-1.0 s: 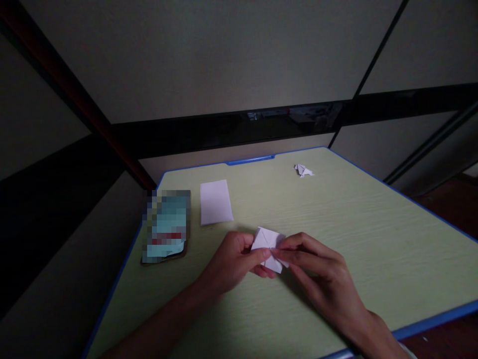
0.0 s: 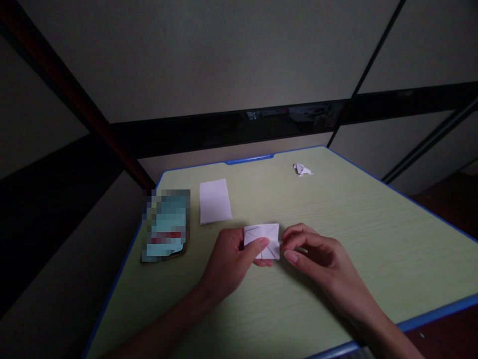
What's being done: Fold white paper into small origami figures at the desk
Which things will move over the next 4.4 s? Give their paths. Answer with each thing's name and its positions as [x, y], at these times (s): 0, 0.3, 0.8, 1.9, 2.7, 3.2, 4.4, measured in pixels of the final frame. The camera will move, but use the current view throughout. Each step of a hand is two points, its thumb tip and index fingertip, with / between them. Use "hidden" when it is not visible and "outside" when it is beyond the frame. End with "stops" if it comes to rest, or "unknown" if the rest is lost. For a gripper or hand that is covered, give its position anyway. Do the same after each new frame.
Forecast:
folded white origami paper: [263, 242] [265, 244] [268, 245] [270, 248] [269, 249] [276, 256] [281, 274]
left hand: [271, 240]/[277, 244] [276, 243]/[283, 247] [279, 249]/[285, 250] [278, 253]/[280, 264] [281, 251]/[281, 269] [286, 258]/[289, 271] [287, 270]/[283, 276]
right hand: [283, 254]/[284, 261] [281, 252]/[284, 263] [282, 257]/[285, 267] [281, 256]/[287, 266] [275, 261]/[287, 276] [285, 259]/[299, 283] [281, 258]/[296, 280]

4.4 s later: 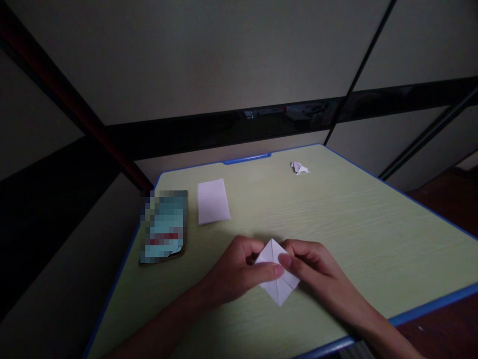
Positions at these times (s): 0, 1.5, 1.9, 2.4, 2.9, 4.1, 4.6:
folded white origami paper: [277, 272] [260, 226] [264, 224] [267, 228] [259, 243] [247, 230] [249, 230]
left hand: [283, 269]/[279, 274] [250, 223]/[253, 234] [252, 225]/[246, 233] [254, 231]/[241, 236] [261, 230]/[253, 240] [252, 222]/[253, 230] [256, 225]/[253, 237]
right hand: [278, 256]/[292, 278] [256, 222]/[261, 226] [262, 220]/[265, 225] [265, 222]/[272, 227] [255, 243]/[265, 243] [260, 228]/[259, 226] [258, 224]/[261, 226]

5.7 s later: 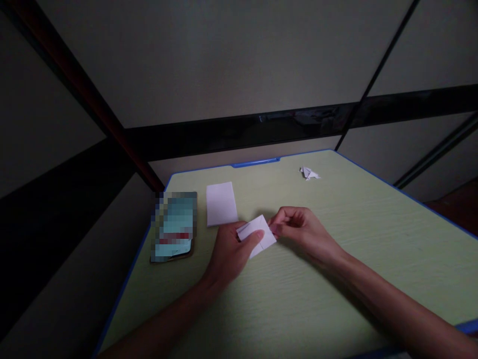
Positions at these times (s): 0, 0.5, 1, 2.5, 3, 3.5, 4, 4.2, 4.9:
left hand: [264, 231]/[258, 243] [264, 236]/[258, 247] [263, 241]/[260, 251] [268, 233]/[268, 234] [262, 230]/[268, 232] [266, 232]/[269, 241] [267, 235]/[269, 247] [262, 230]/[264, 243] [263, 233]/[264, 248]
right hand: [267, 230]/[275, 232] [269, 237]/[276, 245] [274, 241]/[278, 250] [266, 229]/[272, 232] [271, 232]/[266, 239] [271, 237]/[267, 246] [272, 236]/[269, 243] [269, 230]/[274, 234] [267, 232]/[278, 236]

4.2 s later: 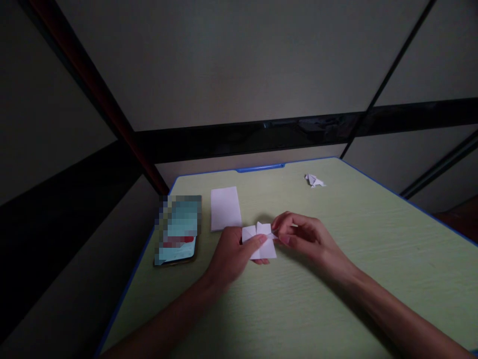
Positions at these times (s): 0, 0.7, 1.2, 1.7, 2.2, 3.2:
folded white origami paper: [259, 241] [262, 246] [263, 246] [266, 247] [265, 241] [269, 242]
left hand: [268, 237]/[271, 252] [269, 241]/[270, 257] [270, 245]/[270, 258] [269, 247]/[273, 259] [265, 243]/[271, 253] [273, 240]/[271, 245]
right hand: [277, 238]/[282, 243] [274, 240]/[285, 245] [272, 243]/[283, 252] [269, 246]/[286, 253] [272, 232]/[281, 246] [280, 229]/[285, 231]

